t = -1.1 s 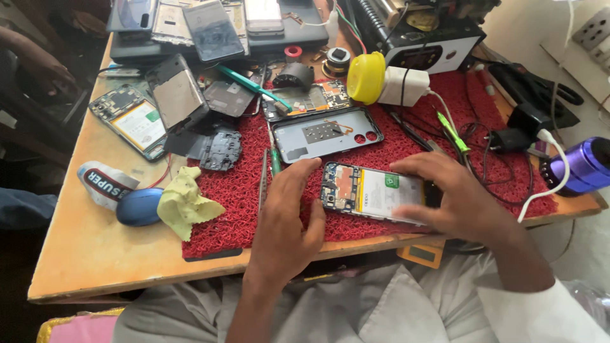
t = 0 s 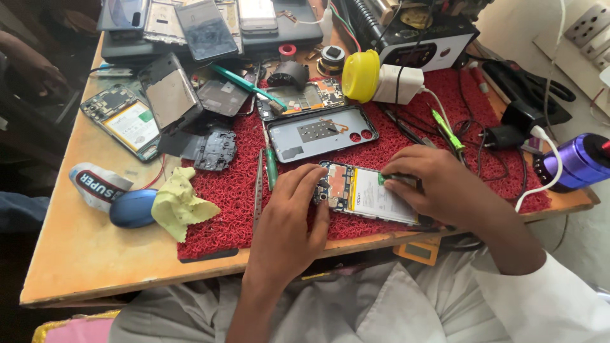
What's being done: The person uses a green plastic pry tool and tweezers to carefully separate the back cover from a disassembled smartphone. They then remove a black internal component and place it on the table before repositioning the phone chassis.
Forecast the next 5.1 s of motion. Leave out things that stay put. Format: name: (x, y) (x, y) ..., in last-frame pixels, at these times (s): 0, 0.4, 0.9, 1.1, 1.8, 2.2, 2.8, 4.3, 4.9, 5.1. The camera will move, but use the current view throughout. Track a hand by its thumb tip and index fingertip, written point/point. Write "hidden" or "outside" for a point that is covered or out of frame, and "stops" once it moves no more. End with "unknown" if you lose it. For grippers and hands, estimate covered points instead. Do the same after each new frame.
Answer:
opened smartphone chassis with white battery: (376, 195) (375, 194) (375, 195) (371, 186) (380, 169) (382, 162) (392, 161) (367, 173) (371, 181) (371, 175)
left hand: (324, 204)/(321, 169) (349, 219)/(343, 181) (360, 228)/(351, 186) (359, 217)/(344, 170) (361, 179)/(360, 162) (364, 169)/(360, 158) (369, 168)/(368, 165) (400, 139)/(387, 147) (439, 137)/(438, 141) (433, 136)/(436, 145)
right hand: (388, 187)/(386, 175) (387, 183)/(388, 174) (391, 167)/(393, 165) (394, 162)/(396, 159) (409, 167)/(390, 189) (394, 158)/(382, 176) (400, 164)/(389, 180) (390, 158)/(387, 181) (388, 166)/(383, 181) (391, 162)/(387, 179)

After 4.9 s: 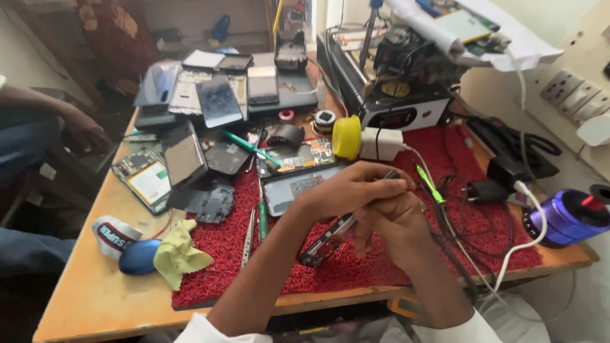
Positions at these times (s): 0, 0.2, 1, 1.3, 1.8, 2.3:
left hand: (403, 184)/(409, 186) (400, 183)/(409, 189) (397, 185)/(408, 197) stops
right hand: (362, 209)/(358, 223) (364, 206)/(361, 221) (367, 202)/(367, 220) (368, 200)/(369, 225) stops

